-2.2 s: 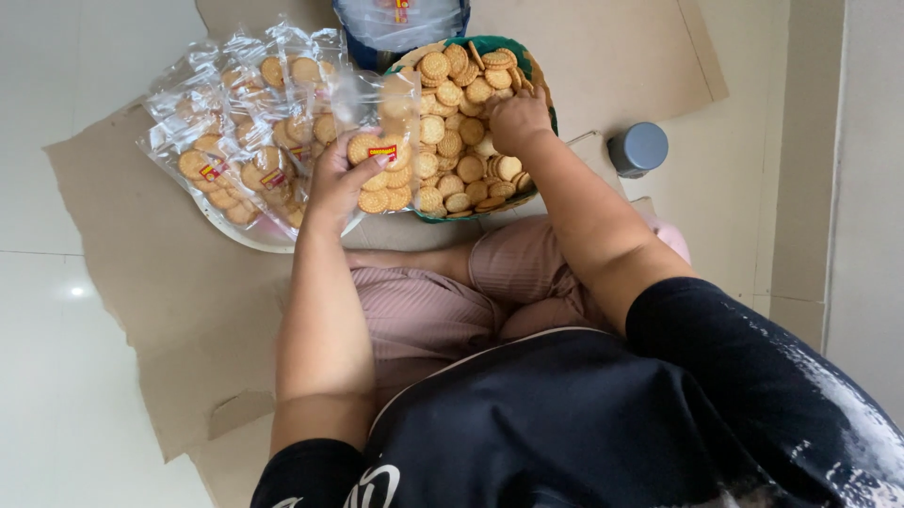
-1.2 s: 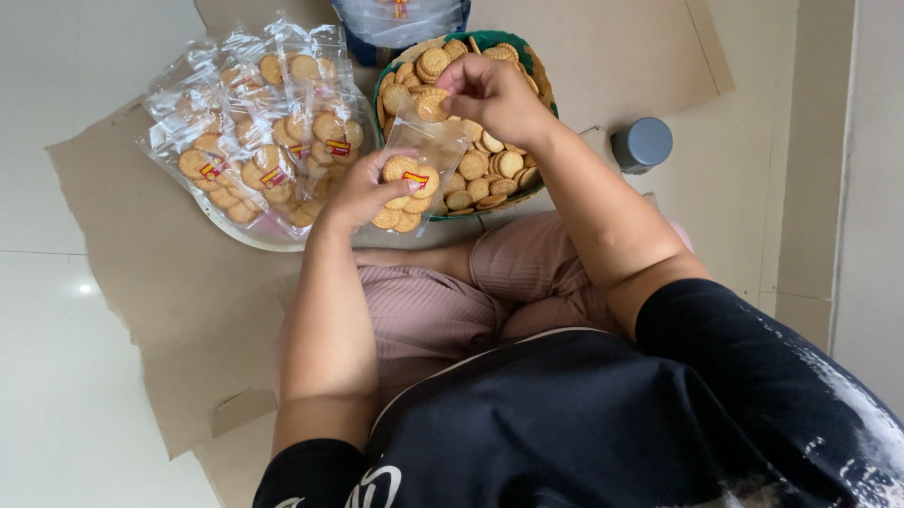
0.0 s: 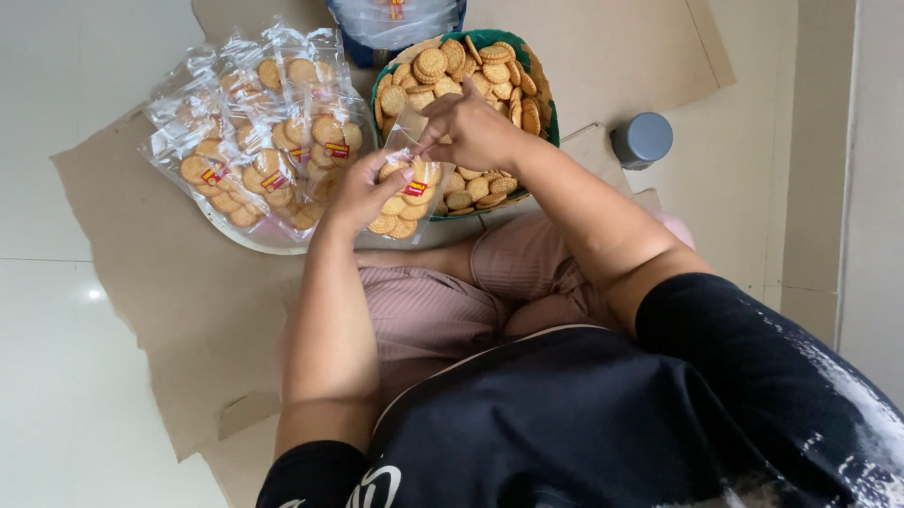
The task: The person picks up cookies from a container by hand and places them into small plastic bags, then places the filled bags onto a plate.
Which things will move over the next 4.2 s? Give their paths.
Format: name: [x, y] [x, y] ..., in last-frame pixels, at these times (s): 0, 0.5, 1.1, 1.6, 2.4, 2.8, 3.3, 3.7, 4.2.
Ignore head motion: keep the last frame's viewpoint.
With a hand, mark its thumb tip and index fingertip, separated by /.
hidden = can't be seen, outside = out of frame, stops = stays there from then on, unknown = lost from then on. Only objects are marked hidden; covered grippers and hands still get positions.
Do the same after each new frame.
clear plastic cookie bag with red label: [407, 178] [386, 160] [402, 172] [404, 178] [408, 174] [419, 185] [424, 187] [418, 187] [410, 183]
round golden cookie: hidden hidden [444, 83] [413, 150] [405, 143] [417, 151] [414, 160] [403, 166] [386, 164]
left hand: [406, 176]/[403, 157] [383, 162]/[377, 142] [403, 174]/[394, 157] [409, 182]/[402, 168] [412, 187]/[405, 163] [419, 196]/[421, 163] [424, 196]/[427, 157] [425, 175]/[418, 164] [410, 156]/[406, 150]
right hand: [433, 161]/[423, 155] [479, 149]/[492, 113] [456, 79]/[458, 53] [416, 139]/[415, 137] [434, 148]/[417, 130] [449, 152]/[423, 139] [446, 163]/[425, 148] [422, 164]/[415, 144] [397, 149]/[402, 139]

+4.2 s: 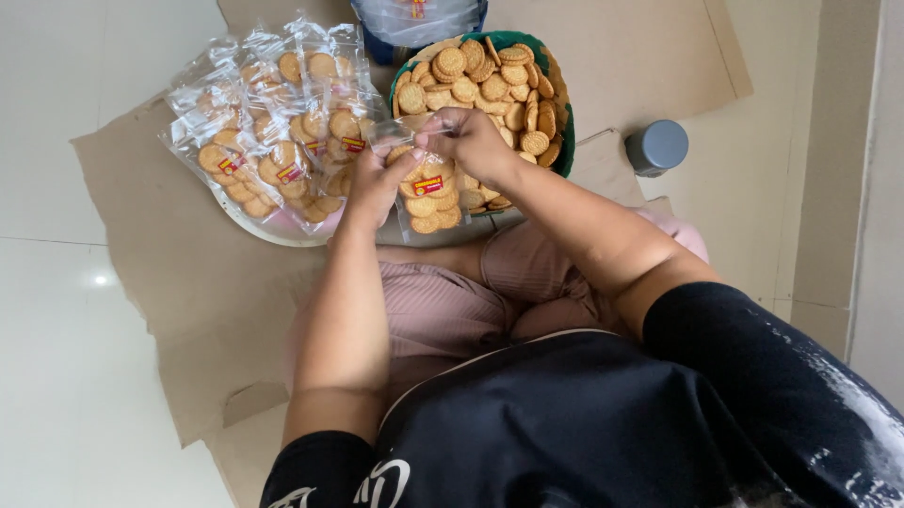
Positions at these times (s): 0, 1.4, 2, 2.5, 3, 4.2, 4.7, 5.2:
clear plastic cookie bag with red label: [427, 181] [440, 170] [450, 183] [441, 190] [433, 187] [452, 176] [469, 180] [470, 180]
round golden cookie: [404, 161] [417, 161] [424, 172] [417, 178] [412, 177] [433, 172] [451, 180] [454, 176]
left hand: [429, 154]/[425, 147] [395, 146]/[392, 155] [416, 148]/[416, 156] [413, 142]/[418, 155] [397, 134]/[406, 157] [417, 156]/[418, 162] [446, 172]/[442, 171] [440, 169]/[434, 172]
right hand: [416, 146]/[421, 136] [442, 111]/[445, 124] [419, 136]/[442, 144] [418, 129]/[430, 153] [414, 132]/[425, 153] [443, 106]/[470, 129] [443, 118]/[469, 147] [455, 110]/[484, 142]

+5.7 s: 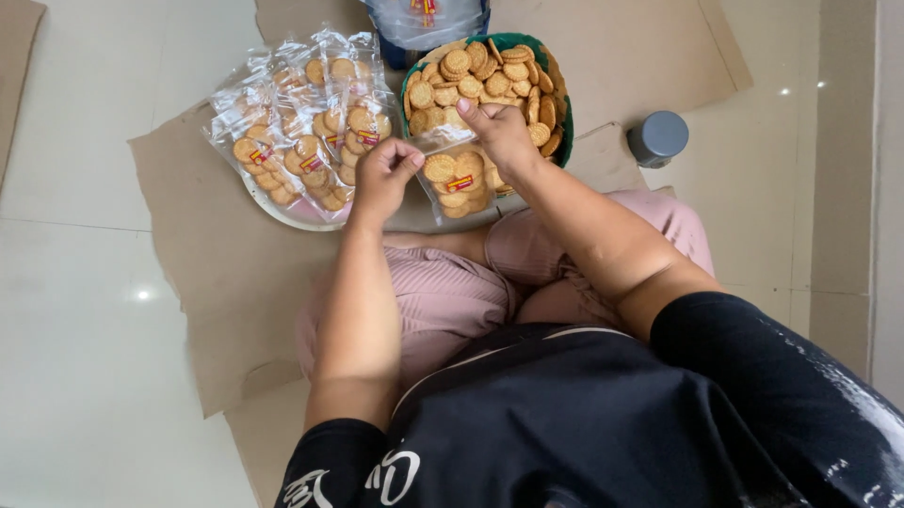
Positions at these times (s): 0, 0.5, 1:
clear plastic cookie bag with red label: [455, 176] [320, 152] [331, 151]
round golden cookie: [439, 168] [300, 147] [310, 139]
left hand: [422, 157]/[420, 158] [271, 142]/[270, 143] [324, 167]/[292, 137]
right hand: [456, 98]/[481, 135] [515, 64]/[518, 99] [499, 71]/[497, 97]

